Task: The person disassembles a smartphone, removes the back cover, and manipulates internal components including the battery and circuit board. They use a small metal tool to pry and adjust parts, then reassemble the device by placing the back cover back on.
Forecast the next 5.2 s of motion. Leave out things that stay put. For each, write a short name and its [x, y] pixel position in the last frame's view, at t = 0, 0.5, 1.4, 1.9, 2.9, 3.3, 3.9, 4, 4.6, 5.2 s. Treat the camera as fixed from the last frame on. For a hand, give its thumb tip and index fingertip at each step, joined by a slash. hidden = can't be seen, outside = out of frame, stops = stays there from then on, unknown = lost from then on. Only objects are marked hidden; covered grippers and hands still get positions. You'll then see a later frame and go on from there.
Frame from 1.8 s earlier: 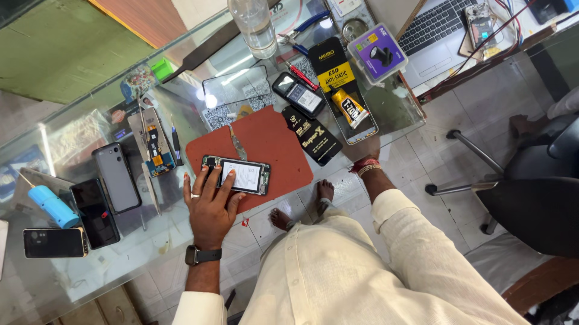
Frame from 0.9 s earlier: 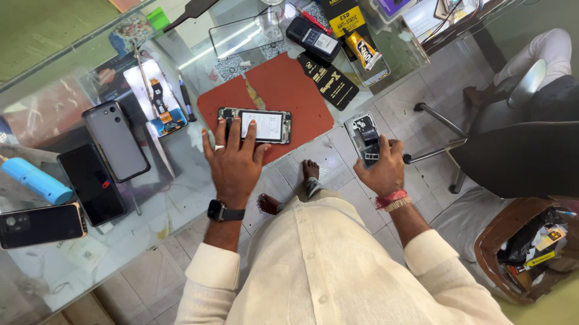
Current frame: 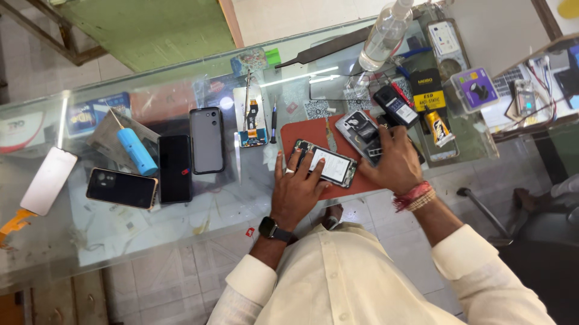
silver phone midframe: [362, 137] [357, 132] [384, 130] [378, 137] [320, 174] [320, 170] [308, 186] [309, 186] [301, 190] [299, 189]
left hand: [329, 183]/[322, 160] [328, 185]/[321, 157] [321, 182]/[308, 151] [313, 176]/[299, 151] [289, 172]/[291, 165] [284, 170]/[286, 163] [275, 178]/[279, 171] [275, 179]/[279, 172] [273, 186]/[280, 178] [271, 185]/[278, 174]
right hand: [363, 160]/[382, 127] [361, 151]/[375, 116] [382, 152]/[398, 127] [377, 158]/[392, 133] [340, 183]/[342, 158] [357, 176]/[355, 162] [343, 202]/[342, 200] [343, 204]/[340, 202] [313, 187]/[313, 180] [300, 186]/[297, 183]

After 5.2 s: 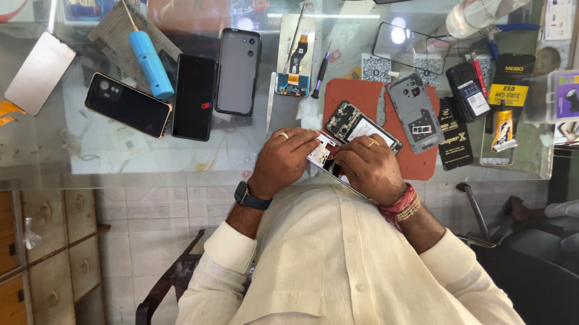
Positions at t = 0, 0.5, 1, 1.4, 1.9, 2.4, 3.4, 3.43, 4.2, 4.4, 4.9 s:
right hand: [339, 161]/[339, 157] [336, 163]/[333, 155] [335, 158]/[336, 153] [330, 158]/[328, 155] [330, 160]/[328, 157] [328, 159]/[326, 154] [330, 159]/[329, 151] [330, 158]/[329, 151] [331, 156]/[328, 154] [332, 154]/[329, 155] [328, 160]/[330, 157]

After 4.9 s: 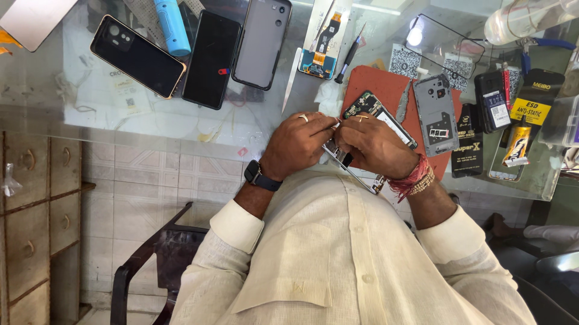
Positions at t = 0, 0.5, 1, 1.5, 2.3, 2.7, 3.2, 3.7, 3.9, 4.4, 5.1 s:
silver phone midframe: [355, 159] [354, 157] [353, 157] [360, 155] [369, 149] [367, 147] [361, 137] [357, 131] [357, 130] [361, 126] [362, 121]
left hand: [323, 138]/[333, 129] [322, 137]/[335, 129] [325, 138]/[336, 129] [330, 137]/[342, 125] [335, 130]/[349, 119] [337, 130]/[346, 117] [337, 121]/[346, 114] [335, 116]/[343, 109] [334, 115]/[343, 109] [336, 110]/[342, 107] [331, 107]/[339, 103]
right hand: [343, 149]/[347, 146] [346, 150]/[353, 140] [344, 154]/[348, 144] [368, 131]/[375, 121] [376, 120]/[376, 118] [378, 119]/[381, 119] [376, 112]/[382, 117] stops

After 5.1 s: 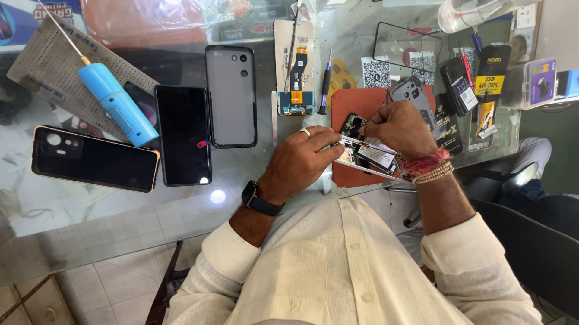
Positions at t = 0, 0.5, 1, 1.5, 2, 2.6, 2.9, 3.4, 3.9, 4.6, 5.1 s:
silver phone midframe: [369, 160] [370, 160] [370, 169] [376, 172] [372, 179] [379, 163] [380, 153] [383, 151] [382, 152] [380, 153] [373, 151]
left hand: [333, 152]/[340, 147] [335, 152]/[340, 146] [337, 154]/[347, 147] [343, 159]/[352, 147] [339, 166]/[354, 157] [354, 158]/[359, 134] [359, 143]/[360, 117] [363, 139]/[365, 115] [362, 137]/[363, 117] [349, 144]/[366, 125] [329, 151]/[360, 112]
right hand: [364, 132]/[371, 133] [364, 132]/[372, 133] [369, 126]/[377, 124] [423, 171]/[423, 160] [397, 197]/[405, 185] [400, 181]/[408, 173] [402, 169]/[401, 162] [389, 178]/[418, 143] [390, 182]/[414, 147] stops

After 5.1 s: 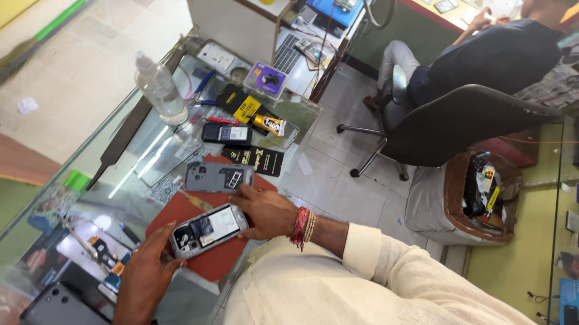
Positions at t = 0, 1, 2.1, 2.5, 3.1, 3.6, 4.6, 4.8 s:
left hand: [185, 264]/[172, 221] [199, 253]/[178, 223] [192, 232]/[176, 226] [192, 232]/[176, 228] [180, 222]/[180, 218] [231, 244]/[208, 213] [248, 223]/[227, 199] [244, 228]/[224, 192]
right hand: [242, 238]/[230, 201] [244, 235]/[229, 199] [243, 236]/[228, 198] [242, 232]/[234, 210] [244, 233]/[236, 213] [245, 234]/[233, 199] stops

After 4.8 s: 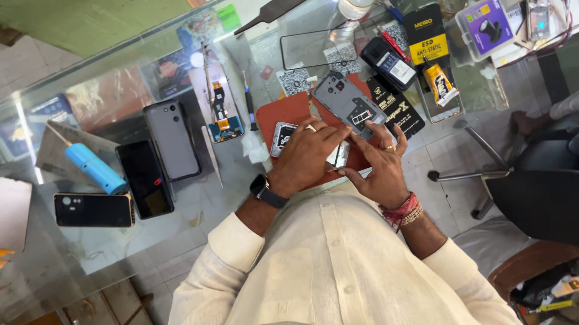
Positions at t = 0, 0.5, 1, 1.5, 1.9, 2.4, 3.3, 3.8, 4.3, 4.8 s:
opened smartphone with white battery: [312, 147] [315, 148] [317, 148] [316, 148] [318, 149] [302, 149] [292, 146] [297, 144] [301, 143] [304, 143]
silver phone midframe: [311, 146] [313, 147] [315, 148] [314, 147] [316, 149] [301, 149] [291, 145] [296, 143] [299, 143] [303, 143]
left hand: [340, 169]/[349, 126] [328, 165]/[334, 114] [327, 153]/[342, 122] [329, 170]/[342, 123] [318, 161]/[328, 116] [284, 156]/[289, 116] [276, 139]/[280, 105] [281, 143]/[282, 105] [284, 121]/[280, 119] [285, 116]/[280, 115]
right hand: [338, 173]/[350, 132] [329, 173]/[337, 129] [334, 173]/[346, 142] [334, 174]/[346, 140] [322, 171]/[331, 132] [299, 165]/[292, 147] [284, 159]/[276, 131] [283, 156]/[291, 116] stops

